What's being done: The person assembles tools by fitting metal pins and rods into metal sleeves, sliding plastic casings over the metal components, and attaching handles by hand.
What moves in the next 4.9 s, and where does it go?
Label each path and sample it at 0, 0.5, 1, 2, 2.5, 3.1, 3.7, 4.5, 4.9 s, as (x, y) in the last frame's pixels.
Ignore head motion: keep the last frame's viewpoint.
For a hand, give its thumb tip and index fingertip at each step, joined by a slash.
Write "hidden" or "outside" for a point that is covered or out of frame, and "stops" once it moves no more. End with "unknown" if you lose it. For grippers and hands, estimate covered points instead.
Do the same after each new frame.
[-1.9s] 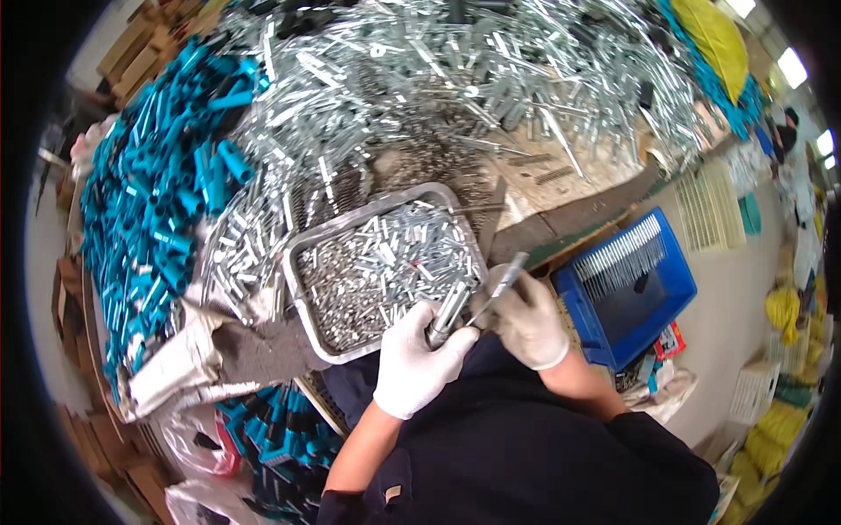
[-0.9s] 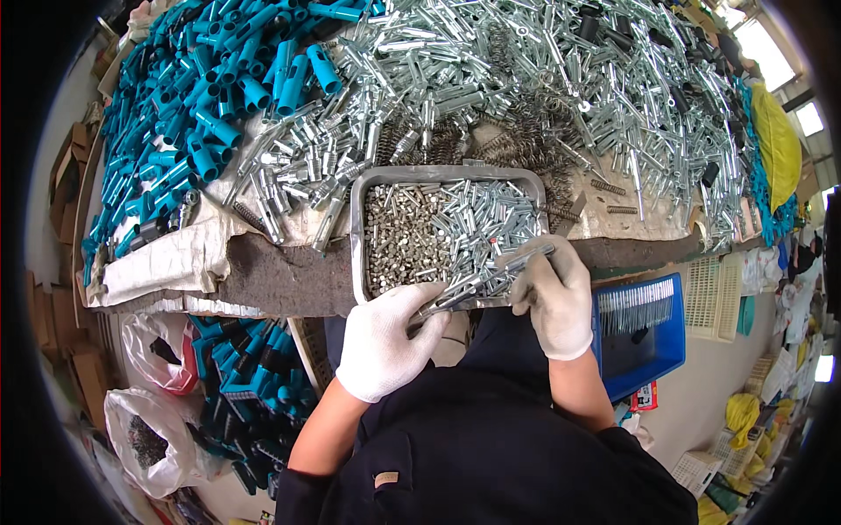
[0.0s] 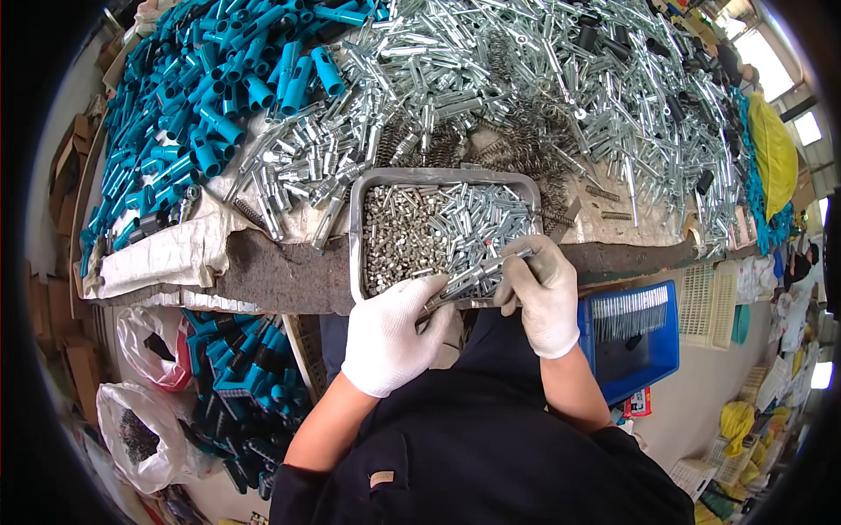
slotted metal sleeve: (453, 286) (460, 285) (460, 280) (442, 237) (451, 251) (463, 275) (469, 251) (470, 290) (476, 306)
metal plunger rod: (506, 260) (484, 269) (482, 269) hidden hidden hidden hidden hidden hidden
coil spring: hidden hidden (602, 191) (602, 191) (564, 224) (485, 262) hidden hidden hidden
teal plastic casing: (327, 71) (327, 71) (327, 71) (327, 71) (327, 71) (327, 71) (328, 64) (575, 272) (548, 277)
left hand: (441, 305)/(440, 278) (451, 307)/(453, 279) (441, 295)/(439, 294) (424, 253)/(423, 258) (429, 263)/(429, 271) (462, 290)/(447, 289) (466, 261)/(449, 278) (447, 308)/(443, 315) (459, 324)/(449, 310)
right hand: (507, 260)/(504, 254) (501, 260)/(483, 258) (499, 251)/(478, 253) (616, 181)/(617, 172) (573, 227)/(559, 215) (493, 261)/(486, 237) (345, 82)/(358, 66) (590, 250)/(577, 243) (573, 260)/(573, 243)

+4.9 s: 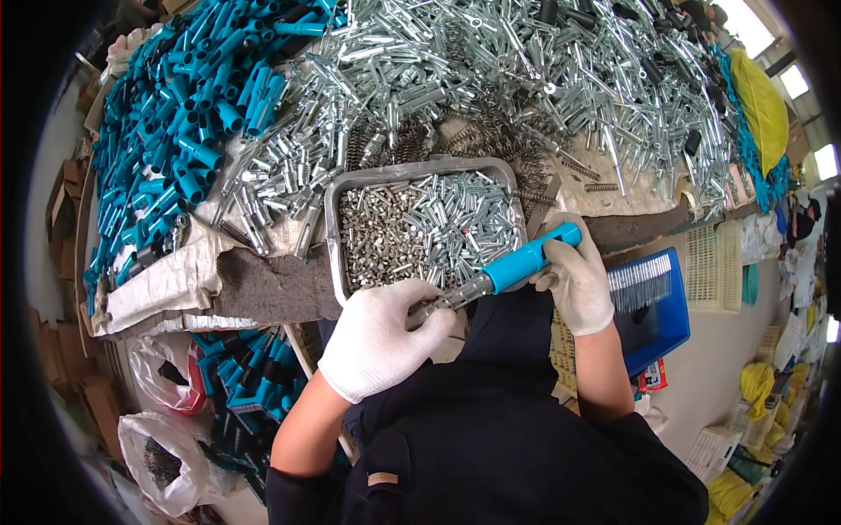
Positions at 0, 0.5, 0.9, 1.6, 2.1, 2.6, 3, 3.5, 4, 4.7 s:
slotted metal sleeve: (457, 297) (457, 295) (456, 294) (451, 298) hidden hidden hidden hidden hidden (461, 265)
teal plastic casing: (530, 259) (500, 320) (504, 312) (519, 261) (473, 280) (460, 288) (434, 287) (391, 263) (401, 260) (505, 207)
small metal pin: hidden hidden hidden hidden hidden hidden hidden (438, 241) (418, 260) hidden
left hand: (441, 316)/(431, 303) (435, 314)/(431, 313) (435, 311)/(431, 312) (428, 313)/(422, 307) (421, 284)/(435, 288) (463, 314)/(460, 292) (435, 310)/(431, 289) (398, 287)/(394, 266) (413, 285)/(394, 261) (395, 245)/(390, 238)
right hand: (556, 238)/(555, 221) (509, 266)/(504, 275) (523, 253)/(518, 259) (553, 216)/(538, 230) (510, 238)/(491, 256) (466, 287)/(464, 277) (446, 283)/(439, 261) (450, 247)/(448, 244) (424, 263)/(434, 260) (525, 202)/(494, 199)

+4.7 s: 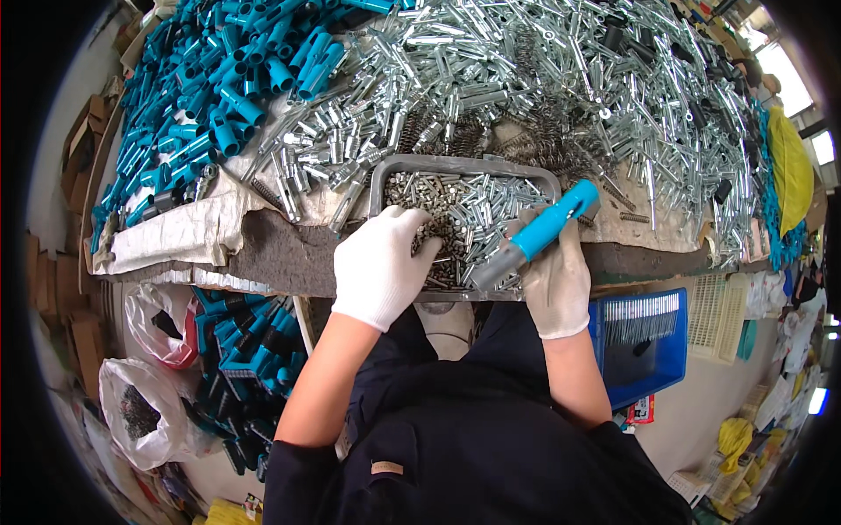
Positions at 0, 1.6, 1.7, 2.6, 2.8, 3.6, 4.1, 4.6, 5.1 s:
slotted metal sleeve: (497, 268) (498, 323) (498, 323) (493, 328) (512, 322) (503, 319) (515, 322) (514, 329) (525, 332)
teal plastic casing: (555, 219) (494, 243) (494, 243) (493, 244) (495, 246) (499, 239) (498, 244) stops
left hand: (436, 236)/(431, 228) (498, 243)/(480, 233) (499, 243)/(482, 234) (500, 242)/(479, 238) (498, 241)/(476, 246) (499, 242)/(486, 237) (481, 243)/(471, 253) (433, 230)/(424, 228) (468, 254)/(460, 255)
right hand: (570, 218)/(539, 209) (504, 251)/(492, 219) (504, 251)/(492, 218) (506, 252)/(491, 222) (503, 250)/(488, 227) (509, 250)/(500, 219) (499, 259)/(496, 225) (520, 235)/(496, 255) (518, 239)/(482, 256)

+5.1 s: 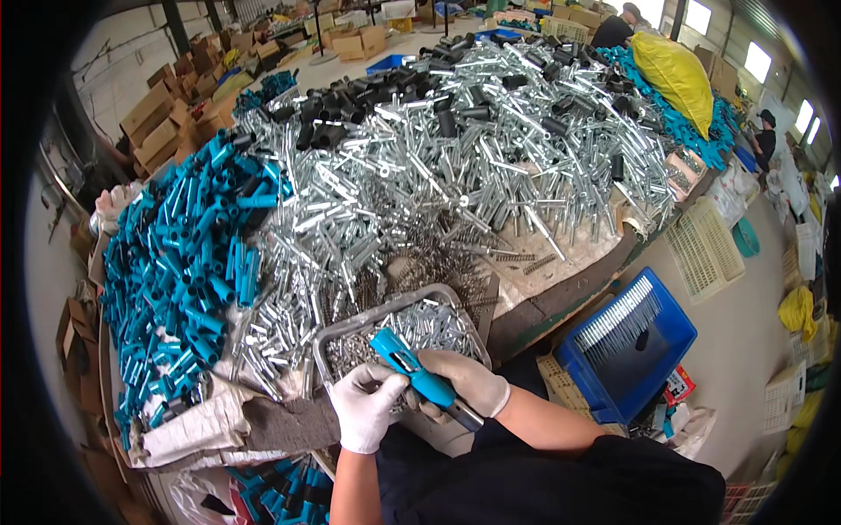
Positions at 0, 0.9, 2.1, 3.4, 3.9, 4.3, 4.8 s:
slotted metal sleeve: (465, 415) (436, 397) hidden hidden hidden hidden hidden
teal plastic casing: (413, 367) (402, 335) (445, 112) (456, 436) (450, 424) (461, 400) (472, 373)
black handle grip: hidden hidden hidden (391, 427) (407, 397) (431, 369) (456, 339)
left hand: (400, 378)/(395, 381) (388, 343)/(374, 349) (307, 388)/(323, 384) (390, 426)/(385, 410) (389, 378)/(385, 374) (441, 347)/(428, 362) (306, 286)/(302, 290)
right hand: (422, 354)/(404, 377) (416, 324)/(391, 349) (444, 118)/(460, 118) (457, 442)/(444, 442) (447, 425)/(438, 430) (448, 390)/(432, 365) (456, 352)/(453, 351)

